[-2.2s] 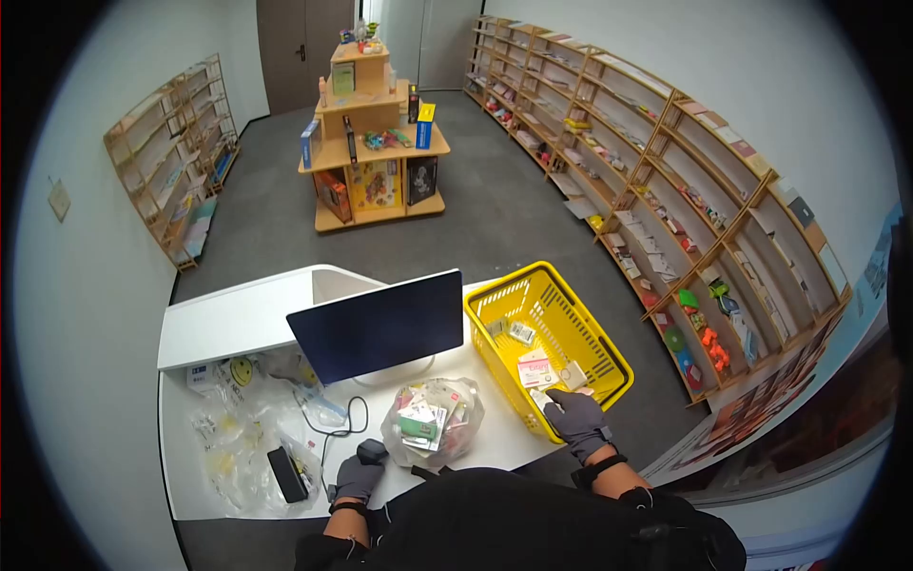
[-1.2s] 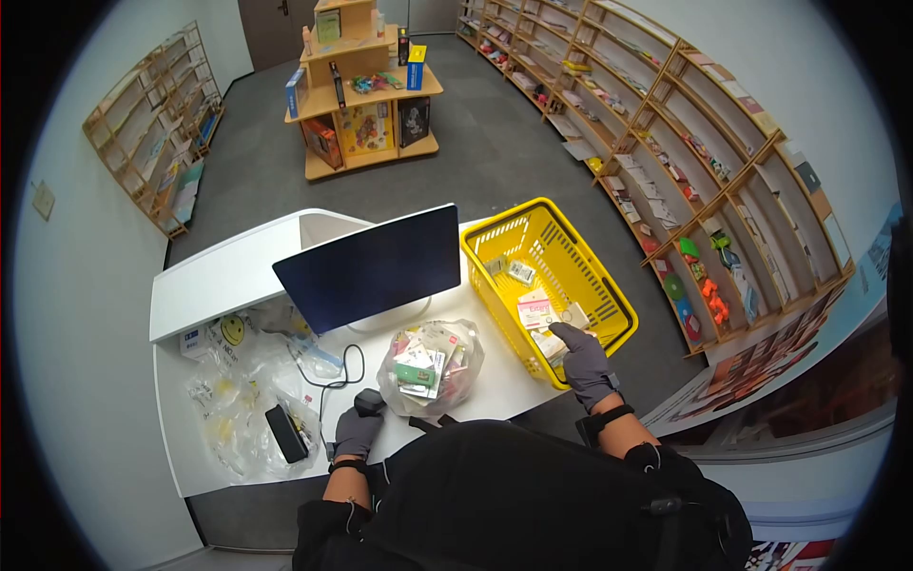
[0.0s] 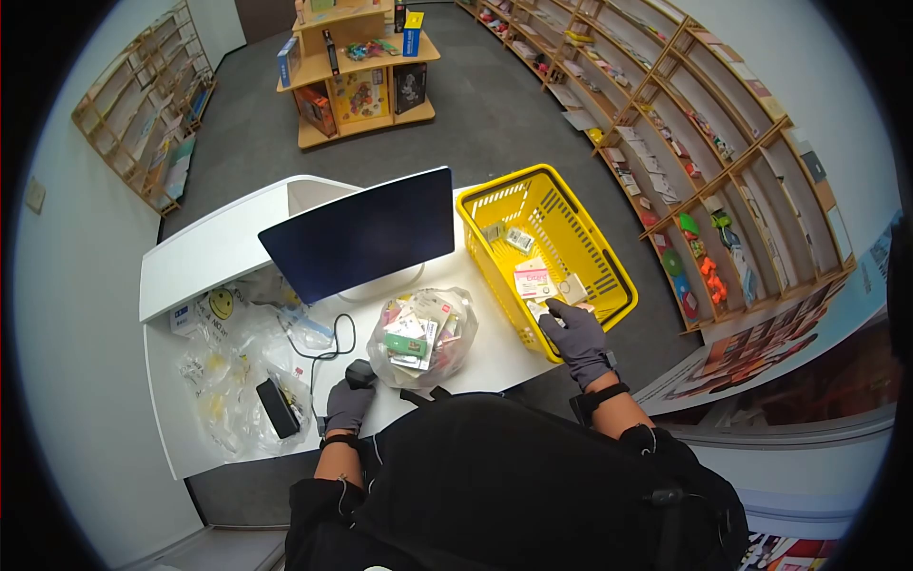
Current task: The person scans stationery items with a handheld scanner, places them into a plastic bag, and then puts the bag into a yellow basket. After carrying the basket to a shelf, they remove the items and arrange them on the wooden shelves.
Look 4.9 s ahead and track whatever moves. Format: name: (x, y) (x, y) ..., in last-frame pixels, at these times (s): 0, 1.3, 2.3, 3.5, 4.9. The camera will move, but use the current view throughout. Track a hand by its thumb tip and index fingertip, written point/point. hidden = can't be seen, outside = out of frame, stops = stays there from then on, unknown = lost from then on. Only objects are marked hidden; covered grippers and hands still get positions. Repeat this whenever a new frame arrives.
black handheld barcode scanner: (359, 375) (358, 382) (328, 363) (351, 382) (353, 372)
pink and white stationery packet: (534, 280) (528, 276) (534, 243) (403, 322) hidden
left hand: (371, 387)/(364, 386) (374, 390)/(365, 391) (347, 375)/(336, 375) (362, 400)/(348, 390) (361, 382)/(354, 382)
right hand: (544, 317)/(552, 302) (524, 292)/(542, 260) (548, 245)/(543, 233) (427, 348)/(415, 321) (506, 252)/(517, 227)

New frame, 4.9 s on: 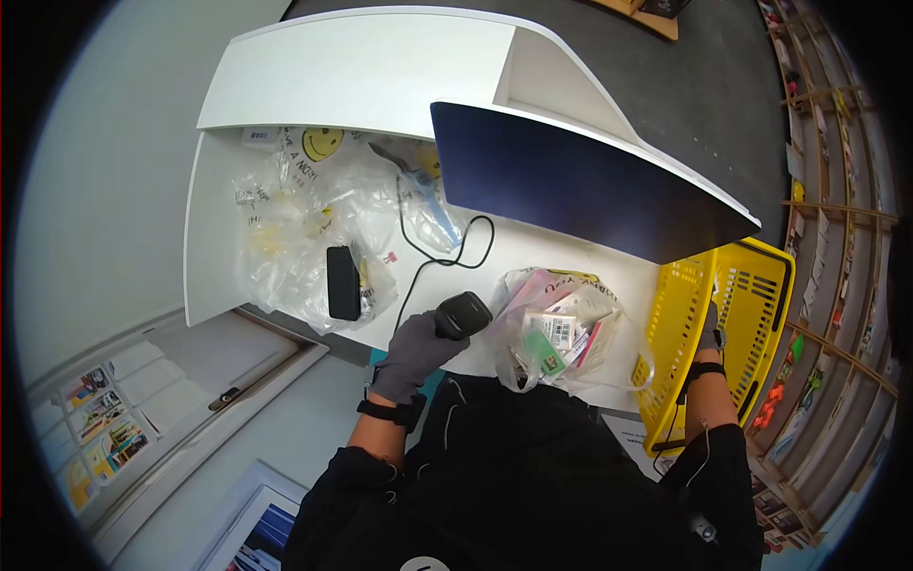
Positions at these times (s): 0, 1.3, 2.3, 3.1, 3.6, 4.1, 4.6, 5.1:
black handheld barcode scanner: (461, 317) (479, 369) (436, 370) (428, 341) (421, 330) (431, 348) (538, 450) (527, 470)
small white and green barcoded packet: hidden (734, 390) (562, 371) (572, 370) stops
light blue and white flat packets: hidden hidden hidden (669, 386) (669, 377) (738, 395) (606, 486) (658, 526)
left hand: (465, 338)/(455, 326) (487, 392)/(475, 363) (453, 396)/(441, 386) (449, 361)/(442, 353) (446, 354)/(441, 343) (455, 378)/(446, 351) (520, 480)/(521, 444) (510, 487)/(515, 456)
right hand: (689, 282)/(716, 267) (721, 394)/(720, 368) (574, 390)/(581, 350) (674, 409)/(678, 366) (672, 378)/(679, 365) (735, 394)/(727, 390) (617, 462)/(613, 468) (665, 495)/(636, 497)

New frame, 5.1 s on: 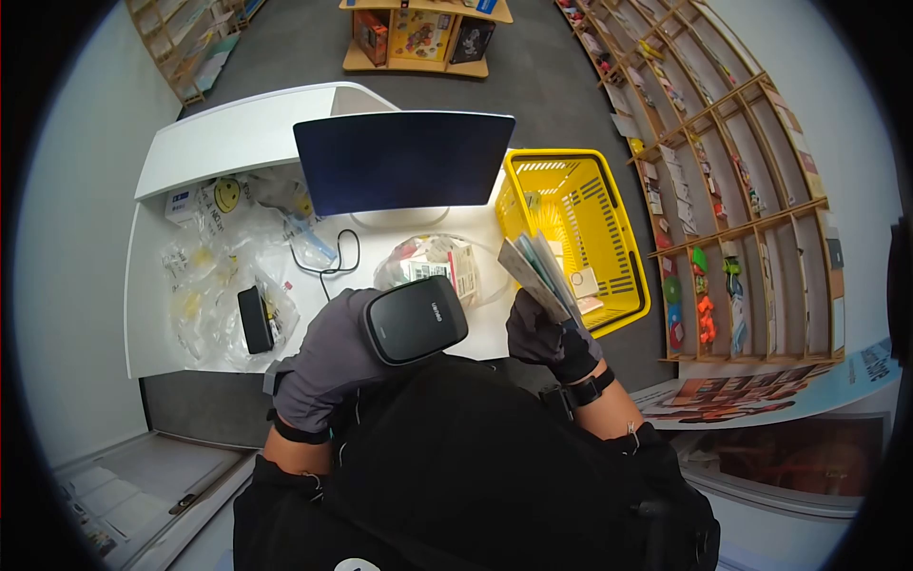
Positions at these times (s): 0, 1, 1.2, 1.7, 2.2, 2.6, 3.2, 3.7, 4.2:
black handheld barcode scanner: (414, 321) (335, 265) (337, 282) (382, 287) (366, 281) (359, 277) (331, 271) (340, 272) (348, 277)
light blue and white flat packets: (539, 277) (474, 272) (455, 283) (479, 269) (457, 264) (461, 274) stops
left hand: (410, 351)/(395, 308) (362, 301)/(348, 277) (353, 309)/(353, 299) (394, 314)/(402, 306) (376, 305)/(389, 300) (368, 303)/(384, 301) (341, 292)/(333, 292) (347, 287)/(337, 286) (370, 263)/(359, 262)
right hand: (555, 293)/(536, 319) (512, 270)/(507, 297) (490, 278)/(499, 308) (490, 273)/(507, 285) (455, 300)/(471, 299) (487, 268)/(511, 234) (505, 266)/(497, 249) (509, 287)/(502, 270) (511, 294)/(501, 280)

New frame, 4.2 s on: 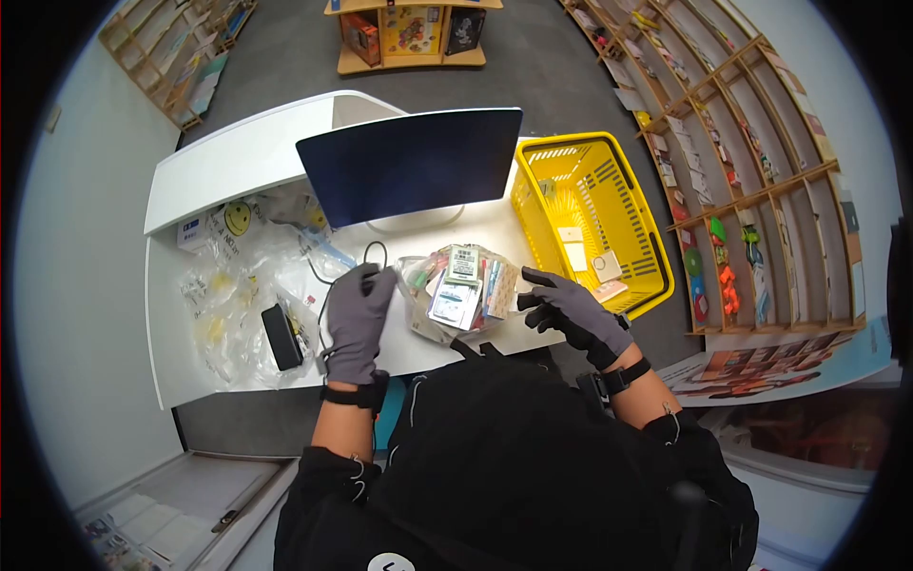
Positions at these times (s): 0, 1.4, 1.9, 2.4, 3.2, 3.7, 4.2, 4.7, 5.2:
clear smiley-face plastic bag: (459, 291) (694, 253) (651, 251) (610, 236) (675, 199) (668, 205) (643, 270) (593, 294) (584, 280)
left hand: (392, 274)/(380, 273) (669, 230)/(640, 215) (623, 214)/(615, 230) (594, 198)/(592, 210) (640, 238)/(617, 227) (580, 248)/(563, 228) (638, 306)/(637, 280) (565, 354)/(558, 326) (540, 317)/(528, 285)
right hand: (536, 290)/(525, 275) (737, 217)/(697, 211) (689, 223)/(671, 217) (626, 238)/(626, 249) (716, 184)/(699, 191) (743, 224)/(726, 215) (664, 324)/(657, 322) (642, 272)/(622, 270) (626, 281)/(605, 264)

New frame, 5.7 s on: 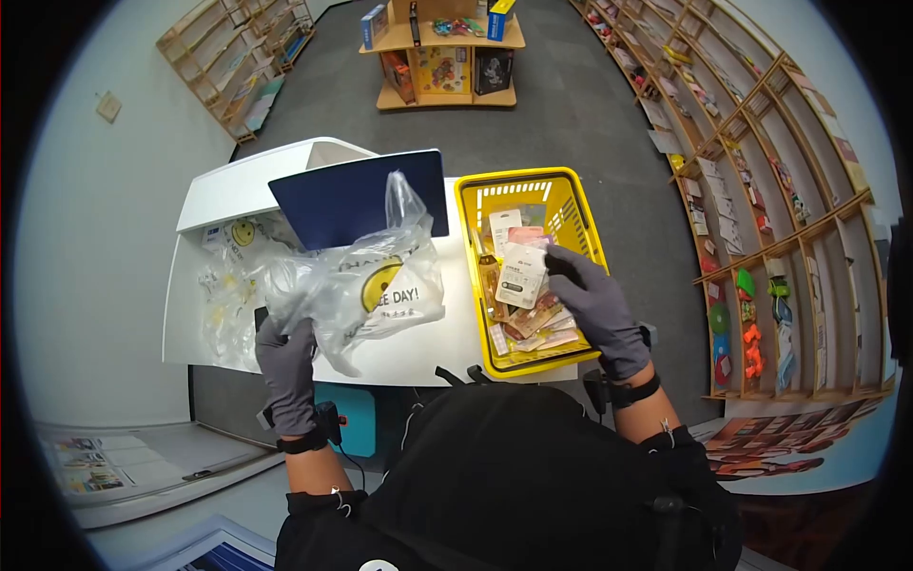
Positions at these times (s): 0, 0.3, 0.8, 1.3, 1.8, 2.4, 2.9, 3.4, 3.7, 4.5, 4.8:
clear smiley-face plastic bag: (368, 285) (415, 287) (418, 309) (418, 309) (418, 309) (418, 309) (418, 309) (303, 296) (221, 255) hidden hidden
long blue item in clear packaging: (312, 273) (312, 273) (312, 273) (312, 275) (249, 258) (548, 275) (568, 274) stops
left hand: (301, 316)/(298, 300) (400, 339)/(401, 317) (302, 273)/(296, 271) (301, 250)/(295, 257) (243, 244)/(253, 240) (541, 264)/(533, 269) (409, 333)/(368, 303) (291, 336)/(291, 332) (233, 287)/(235, 289) (301, 251)/(304, 241) (293, 266)/(289, 259)
right hand: (550, 284)/(549, 253) (628, 292)/(626, 276) (658, 313)/(656, 302) (653, 394)/(656, 385) (648, 333)/(645, 323) (647, 322)/(643, 312) (649, 307)/(646, 297) (665, 324)/(660, 322) (656, 374)/(648, 374) (602, 392)/(577, 392) (588, 345)/(581, 352)

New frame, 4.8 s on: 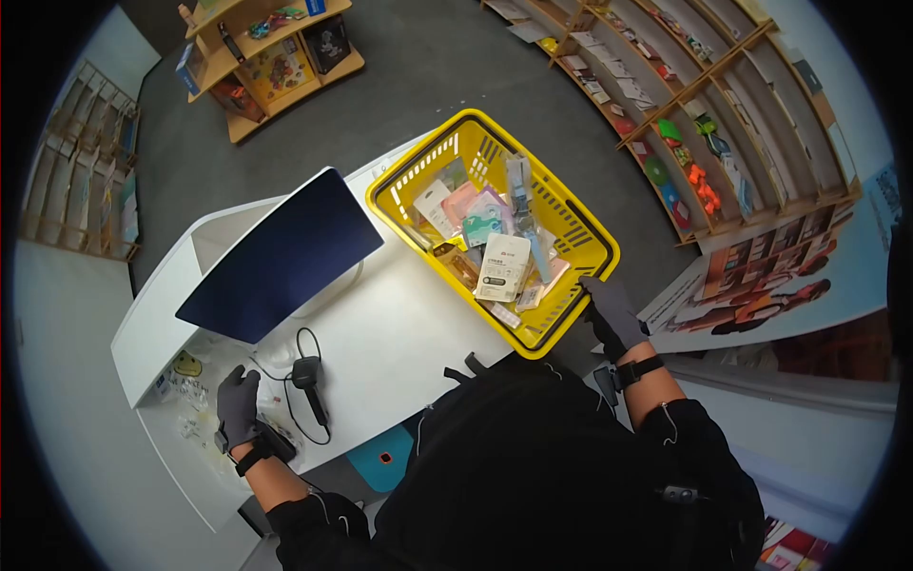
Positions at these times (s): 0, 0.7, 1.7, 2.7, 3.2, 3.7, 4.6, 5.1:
yellow shopping basket: (492, 233) (524, 254) (525, 254) (525, 253) (528, 247) (542, 246) (537, 246) (533, 249)
left hand: (254, 372)/(244, 365) (447, 283)/(418, 270) (447, 298)/(429, 286) (446, 299)/(430, 288) (457, 283)/(441, 273) (553, 259)/(528, 232) (589, 259)/(583, 252) (586, 250)/(586, 258)
right hand: (583, 277)/(577, 285) (618, 224)/(613, 220) (629, 235)/(617, 215) (628, 239)/(615, 214) (629, 238)/(629, 228) (614, 255)/(593, 237) (624, 239)/(612, 223) (611, 265)/(604, 249)

